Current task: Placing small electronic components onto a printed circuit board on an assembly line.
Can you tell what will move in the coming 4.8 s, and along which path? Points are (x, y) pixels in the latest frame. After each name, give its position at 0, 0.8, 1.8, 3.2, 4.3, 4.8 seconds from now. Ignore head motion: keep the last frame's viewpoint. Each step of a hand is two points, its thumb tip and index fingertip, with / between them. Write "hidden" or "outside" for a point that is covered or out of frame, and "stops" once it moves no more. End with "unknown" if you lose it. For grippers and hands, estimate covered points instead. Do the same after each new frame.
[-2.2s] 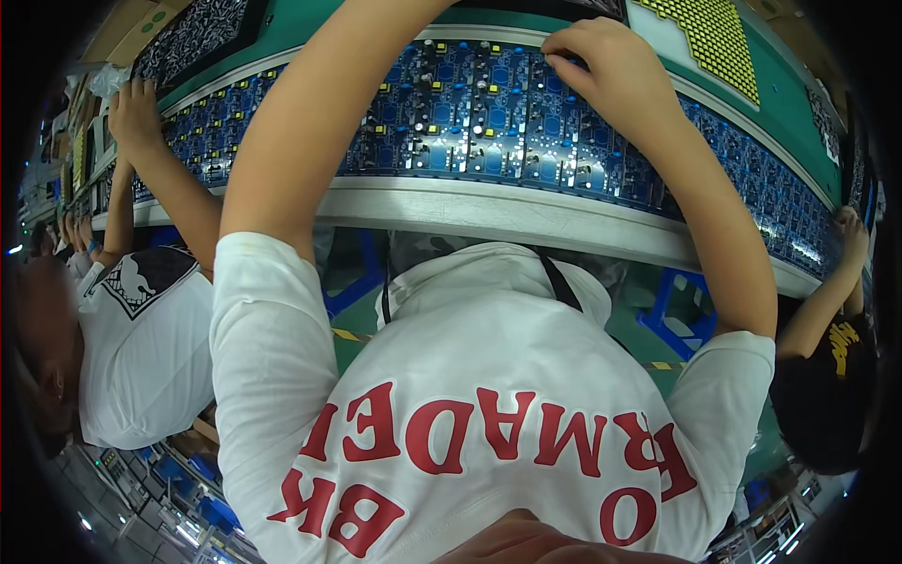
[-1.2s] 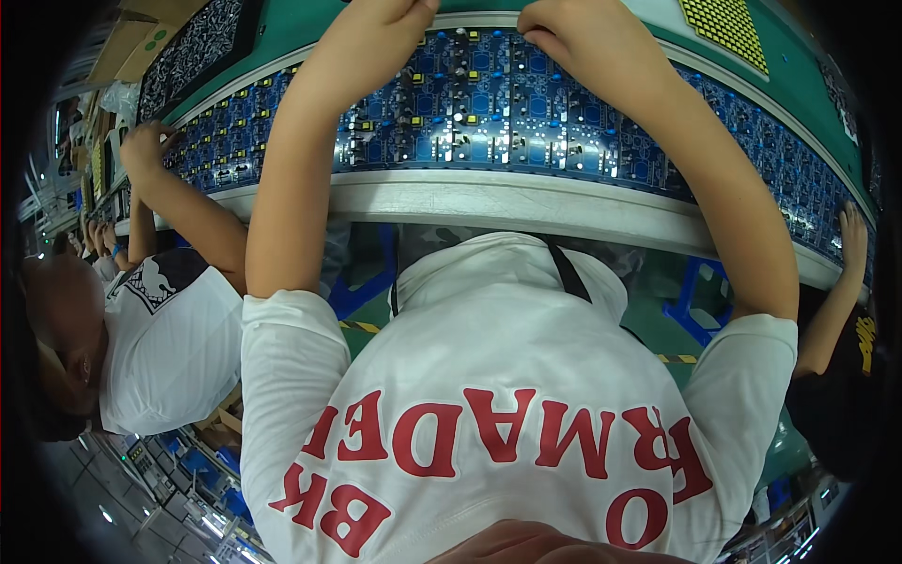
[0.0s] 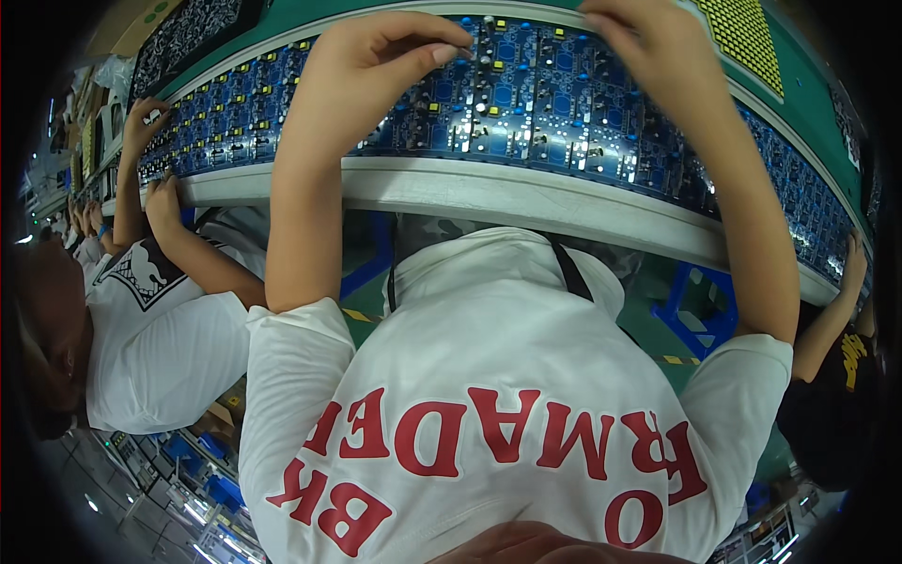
small yellow square component: hidden hidden (648, 30) (552, 80) stops
dark cylindrical capacitor: (464, 51) (538, 20) (545, 35) stops
left hand: (434, 54)/(448, 34) (537, 17)/(524, 7) outside (504, 61)/(513, 49) (512, 63)/(527, 55) (518, 66)/(537, 61)
right hand: (602, 17)/(599, 11) (689, 5)/(693, 4) (653, 39)/(658, 30) (691, 16)/(694, 8) (705, 19)/(709, 20) (708, 19)/(711, 17)

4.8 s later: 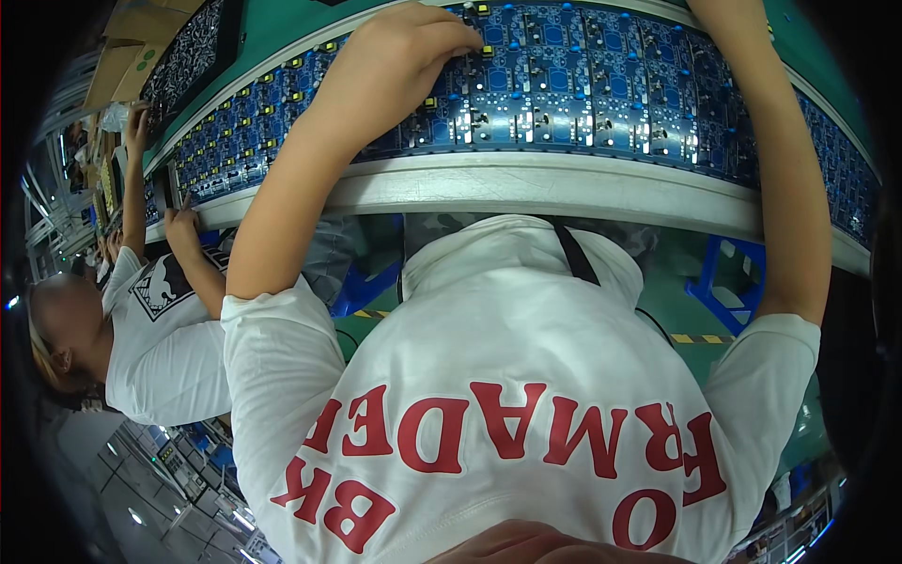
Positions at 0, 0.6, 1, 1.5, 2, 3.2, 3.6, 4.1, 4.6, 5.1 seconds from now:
small yellow square component: hidden (545, 1) (480, 104) (484, 99) (485, 102) (478, 100) stops
left hand: (455, 46)/(473, 36) (476, 49)/(484, 38) outside outside outside (463, 92)/(456, 81) (463, 88)/(456, 81) (463, 90)/(457, 81) (443, 89)/(437, 73) (427, 105)/(428, 92)
right hand: outside (566, 21)/(565, 5) (501, 103)/(500, 95) (508, 101)/(506, 96) (508, 99)/(502, 95) outside stops

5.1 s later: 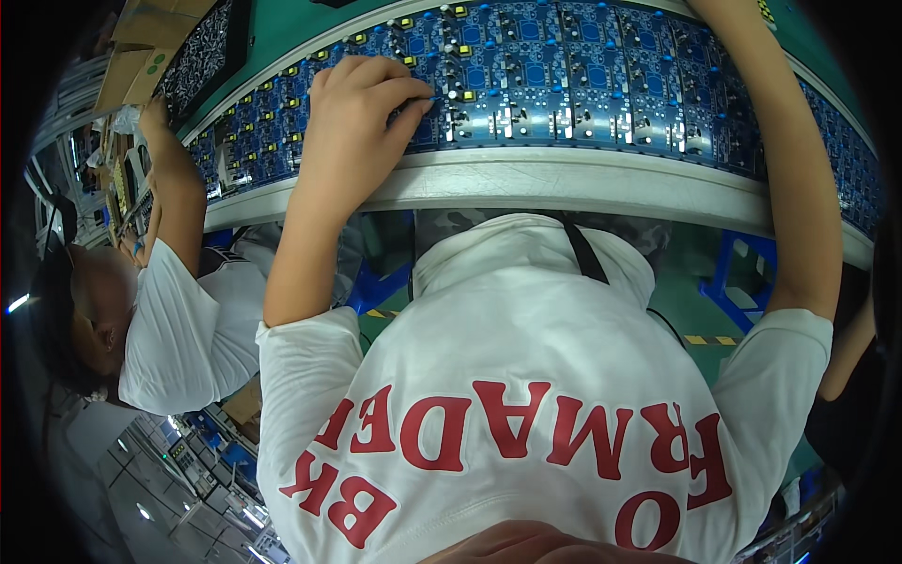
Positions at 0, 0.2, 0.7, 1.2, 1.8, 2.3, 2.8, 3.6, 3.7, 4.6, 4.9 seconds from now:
dark cylindrical capacitor: hidden hidden hidden hidden hidden outside (454, 18) (493, 2) stops
left hand: (420, 104)/(422, 92) (418, 102)/(422, 93) (414, 96)/(424, 87) outside outside outside (449, 24)/(460, 13) (481, 3)/outside (481, 4)/outside (481, 4)/outside (482, 5)/outside
right hand: outside outside outside outside (524, 3)/outside (523, 4)/(529, 0) outside outside outside outside outside

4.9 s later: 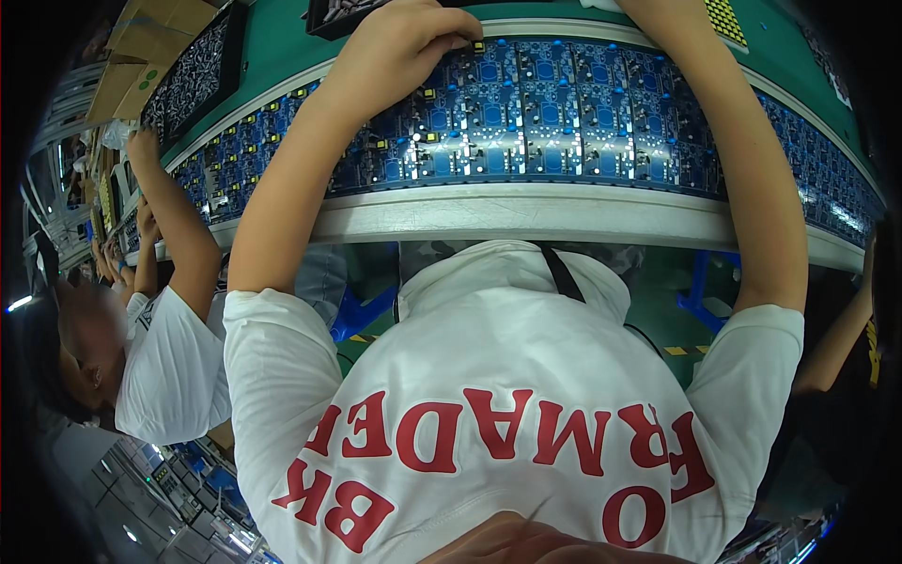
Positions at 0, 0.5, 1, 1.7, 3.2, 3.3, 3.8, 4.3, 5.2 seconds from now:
small yellow square component: hidden hidden (482, 83) (463, 87) stops
dark cylindrical capacitor: (468, 42) (450, 45) stops
dark cylindrical capacitor: hidden hidden hidden hidden (462, 81) (462, 80) (462, 85) (437, 89) (437, 89)
left hand: (459, 43)/(471, 35) outside outside (398, 1)/outside (456, 77)/(447, 65) (456, 79)/(446, 67) (464, 85)/(451, 75) outside outside
right hand: outside outside (501, 86)/(499, 75) (502, 72)/(506, 61) outside outside outside (492, 122)/(494, 110) (491, 133)/(492, 124)

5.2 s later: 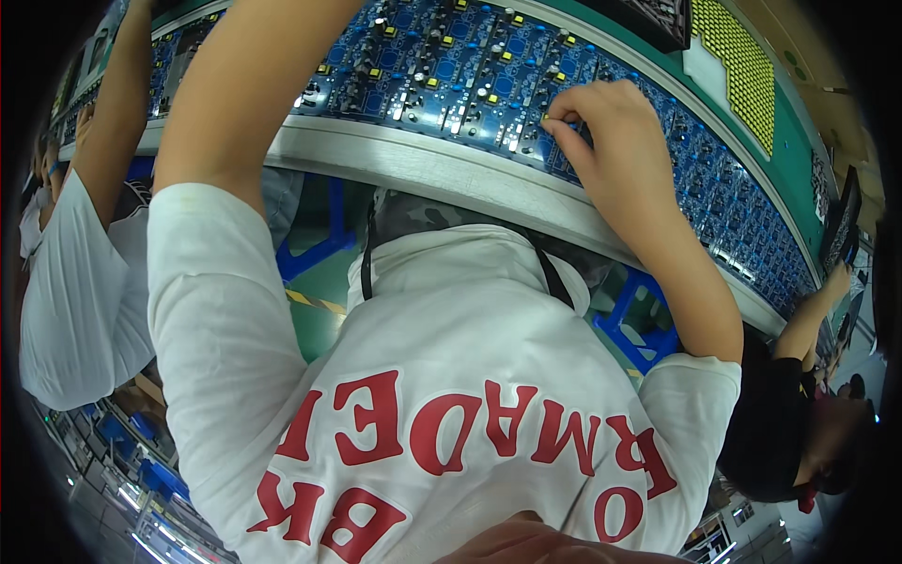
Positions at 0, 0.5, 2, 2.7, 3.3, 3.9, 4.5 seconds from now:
dark cylindrical capacitor: hidden (513, 80) (527, 108) (519, 107) stops
left hand: outside (502, 67)/(509, 62) (498, 105)/(509, 100) outside outside (560, 24)/(566, 21) (582, 40)/(586, 30)
right hand: (550, 125)/(555, 118) (719, 52)/(722, 44) (709, 45)/(715, 45) (621, 71)/(628, 65) (606, 61)/(611, 53) (609, 58)/(620, 64) (706, 47)/(710, 44)

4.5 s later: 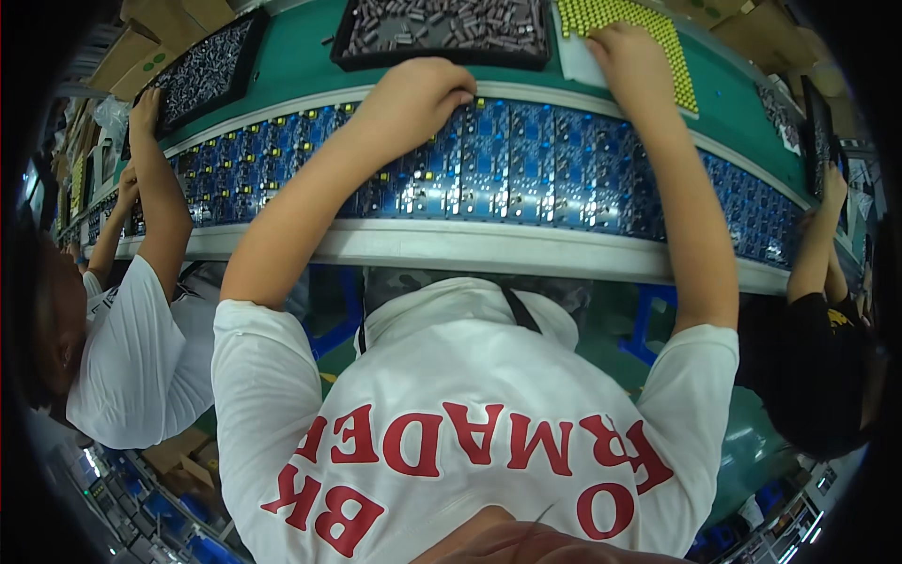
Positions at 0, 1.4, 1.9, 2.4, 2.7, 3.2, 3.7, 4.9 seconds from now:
small yellow square component: hidden (585, 61) (486, 139) (483, 141) stops
dark cylindrical capacitor: hidden hidden hidden (458, 20) (441, 95) (438, 134) (453, 129) (461, 138)
left hand: (468, 96)/(471, 85) (469, 100)/(479, 95) (444, 39)/(432, 27) (447, 19)/(454, 15) (430, 91)/(442, 82) (431, 131)/(441, 127) (450, 133)/(458, 129) (450, 137)/(456, 126)
right hand: (592, 40)/(597, 35) (582, 72)/(587, 61) (495, 151)/(498, 140) (493, 152)/(497, 141) (494, 151)/(496, 141) (569, 60)/(578, 55) (617, 53)/(621, 53) (616, 53)/(620, 53)

